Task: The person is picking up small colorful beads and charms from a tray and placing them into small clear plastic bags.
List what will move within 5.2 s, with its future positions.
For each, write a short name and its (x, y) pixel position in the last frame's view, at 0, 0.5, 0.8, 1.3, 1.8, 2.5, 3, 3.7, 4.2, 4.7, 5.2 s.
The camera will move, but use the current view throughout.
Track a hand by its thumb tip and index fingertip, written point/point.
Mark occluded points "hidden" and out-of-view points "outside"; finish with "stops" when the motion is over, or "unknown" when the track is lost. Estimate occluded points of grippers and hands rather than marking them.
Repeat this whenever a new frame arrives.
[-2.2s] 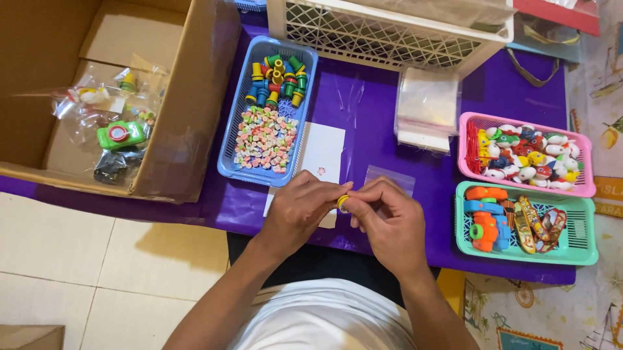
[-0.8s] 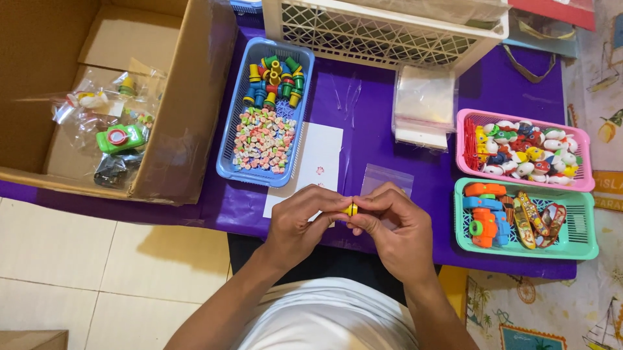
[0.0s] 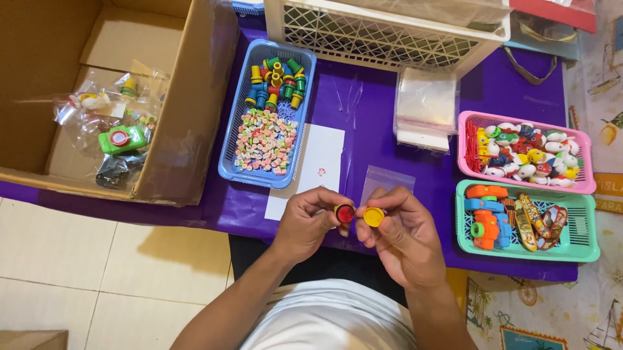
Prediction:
yellow toy stamp with red ink face: (344, 213) (341, 217) (340, 220) (343, 215) (317, 186) (318, 186) (306, 194) hidden hidden (296, 184) (304, 189)
round yellow stamp cap: (374, 216) (371, 222) (373, 224) (362, 214) (368, 179) (350, 179) stops
left hand: (340, 216)/(348, 202) (329, 220)/(347, 208) (331, 221)/(348, 212) (346, 224)/(347, 205) (312, 189)/(315, 175) (306, 184)/(320, 177) (307, 198)/(306, 191) (321, 203)/(319, 198) (321, 202)/(320, 196) (290, 183)/(299, 174) (293, 186)/(315, 183)
right hand: (384, 220)/(373, 207) (383, 225)/(370, 214) (384, 225)/(370, 216) (359, 224)/(364, 206) (373, 182)/(370, 166) (344, 186)/(352, 175) (359, 175)/(345, 172) (371, 181)/(359, 179) (379, 187)/(367, 182) (376, 187)/(366, 181) (352, 183)/(354, 173)

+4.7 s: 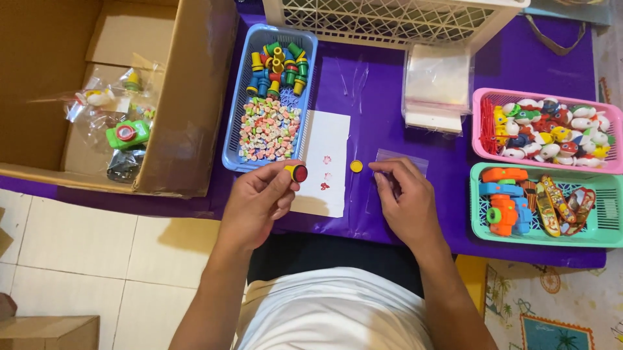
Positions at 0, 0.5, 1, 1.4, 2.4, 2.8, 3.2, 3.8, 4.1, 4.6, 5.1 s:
yellow toy stamp with red ink face: (296, 173) (305, 178) (306, 189) (309, 190) (296, 169) (311, 176) (330, 181) (335, 187) (337, 193) (348, 196) (366, 203)
round yellow stamp cap: (356, 166) (351, 165) (352, 165) (355, 166) (354, 166) (348, 173) (352, 179) (349, 189) (349, 194) (360, 197) (380, 201)
left hand: (289, 172)/(300, 163) (292, 175)/(316, 172) (308, 193)/(307, 191) (308, 195)/(306, 192) (286, 170)/(306, 158) (301, 179)/(318, 168) (327, 189)/(330, 172) (334, 191)/(336, 176) (340, 198)/(339, 185) (351, 199)/(351, 183) (364, 219)/(364, 186)
right hand: (380, 174)/(370, 168) (356, 170)/(357, 159) (355, 170)/(356, 159) (359, 172)/(359, 161) (349, 173)/(356, 160) (347, 180)/(342, 164) (348, 189)/(350, 166) (344, 198)/(347, 173) (347, 202)/(348, 181) (355, 203)/(361, 185) (373, 209)/(377, 189)

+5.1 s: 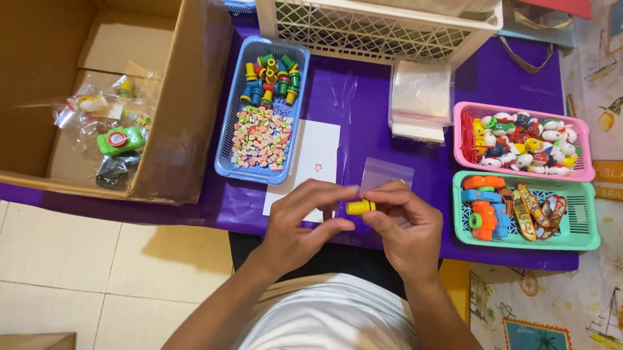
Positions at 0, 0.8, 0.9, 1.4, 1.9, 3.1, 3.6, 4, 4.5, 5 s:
yellow toy stamp with red ink face: (358, 207) (350, 201) (355, 197) (357, 195) (356, 196) (363, 219) (357, 220) (364, 220) (357, 212) (354, 201)
round yellow stamp cap: (372, 205) (361, 201) (366, 195) (364, 194) (369, 196) hidden hidden hidden hidden (362, 201)
left hand: (357, 222)/(358, 190) (348, 207)/(346, 190) (349, 203)/(354, 192) (353, 202)/(354, 188) (353, 202)/(351, 184) (360, 223)/(362, 208) (360, 223)/(364, 211) (362, 222)/(368, 209) (359, 218)/(365, 202) (364, 211)/(362, 190)
right hand: (366, 213)/(368, 194) (354, 207)/(358, 193) (360, 199)/(360, 185) (361, 200)/(361, 187) (362, 197)/(366, 189) (379, 204)/(355, 211) (372, 208)/(352, 207) (379, 203)/(347, 198) (371, 210)/(352, 193) (363, 209)/(355, 190)

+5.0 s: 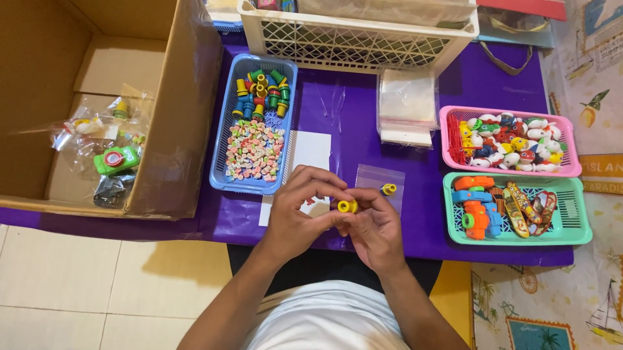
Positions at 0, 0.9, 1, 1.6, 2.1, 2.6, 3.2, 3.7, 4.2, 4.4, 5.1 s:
yellow toy stamp with red ink face: (346, 206) (356, 212) (358, 210) (355, 207) (354, 207) (375, 197) (418, 192) (396, 189) (402, 189) (409, 190) (410, 173)
round yellow stamp cap: (353, 206) (359, 216) (363, 210) (356, 198) (354, 198) (376, 189) (419, 190) (396, 187) (395, 188) hidden hidden
yellow toy stamp with green band: (388, 189) (388, 189) (388, 189) (388, 189) hidden hidden (396, 189) (383, 179) (386, 179) (377, 168) (370, 155)
left hand: (356, 215)/(352, 195) (350, 200)/(358, 209) (352, 204)/(357, 202) (354, 218)/(361, 191) (354, 219)/(361, 192) (359, 218)/(365, 174) (395, 196)/(396, 185) (380, 181)/(390, 166) (386, 184)/(386, 173) (379, 173)/(378, 163) (373, 185)/(377, 168)
right hand: (355, 214)/(347, 196) (352, 223)/(358, 195) (354, 219)/(361, 194) (377, 190)/(355, 194) (367, 198)/(358, 187) (384, 194)/(384, 181) (415, 196)/(422, 183) (390, 194)/(391, 177) (398, 193)/(395, 178) (413, 189)/(405, 179) (407, 173)/(410, 166)

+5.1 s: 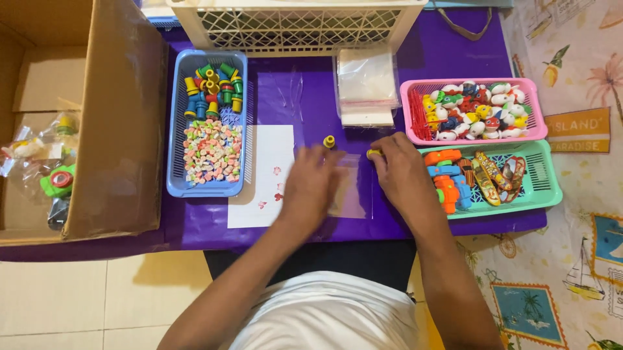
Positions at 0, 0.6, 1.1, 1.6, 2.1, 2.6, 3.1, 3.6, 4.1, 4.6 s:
small clear zip bag: (349, 188) (355, 198) (333, 194) (317, 200) (320, 198) (318, 204) (315, 183) (312, 186) (311, 176) (308, 176)
left hand: (337, 171)/(339, 153) (342, 188)/(344, 185) (330, 193)/(324, 145) (330, 182)/(324, 177) (329, 187)/(326, 179) (327, 198)/(322, 178) (339, 203)/(329, 184) (326, 201)/(322, 194) (330, 192)/(329, 187) (331, 192)/(331, 190)
right hand: (370, 154)/(372, 147) (374, 163)/(371, 156) (340, 184)/(338, 182) (344, 178)/(337, 174) (343, 190)/(339, 176) (349, 188)/(336, 192) (343, 193)/(337, 190) (337, 197)/(330, 196) (338, 190)/(337, 183) (341, 193)/(325, 177)

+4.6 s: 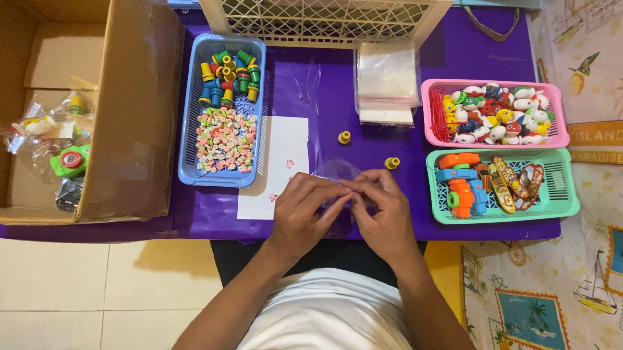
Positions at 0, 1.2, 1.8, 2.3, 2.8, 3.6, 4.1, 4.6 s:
yellow toy stamp with red ink face: (392, 163) (360, 175) (341, 177) (327, 179) (327, 182) (327, 174) (314, 166) (321, 186)
round yellow stamp cap: hidden (353, 175) (337, 180) (325, 184) hidden hidden hidden (319, 192)
yellow toy stamp with green band: (345, 138) (345, 138) (345, 138) (344, 138) (356, 172) (331, 195) (334, 195) (337, 194)
small clear zip bag: (339, 177) (342, 171) (342, 179) (340, 184) (340, 186) (326, 187) (319, 183) (335, 191)
left hand: (349, 193)/(350, 190) (339, 174)/(334, 169) (333, 173)/(328, 169) (324, 176)/(320, 171) (328, 179)/(325, 175) (323, 174)/(323, 172) (319, 173)/(320, 172) (308, 165)/(317, 143)
right hand: (356, 193)/(341, 176) (366, 180)/(365, 165) (365, 175)/(359, 155) (353, 142)/(341, 125) (360, 173)/(364, 158) (334, 196)/(325, 189) (323, 185)/(319, 190) (357, 191)/(345, 204)

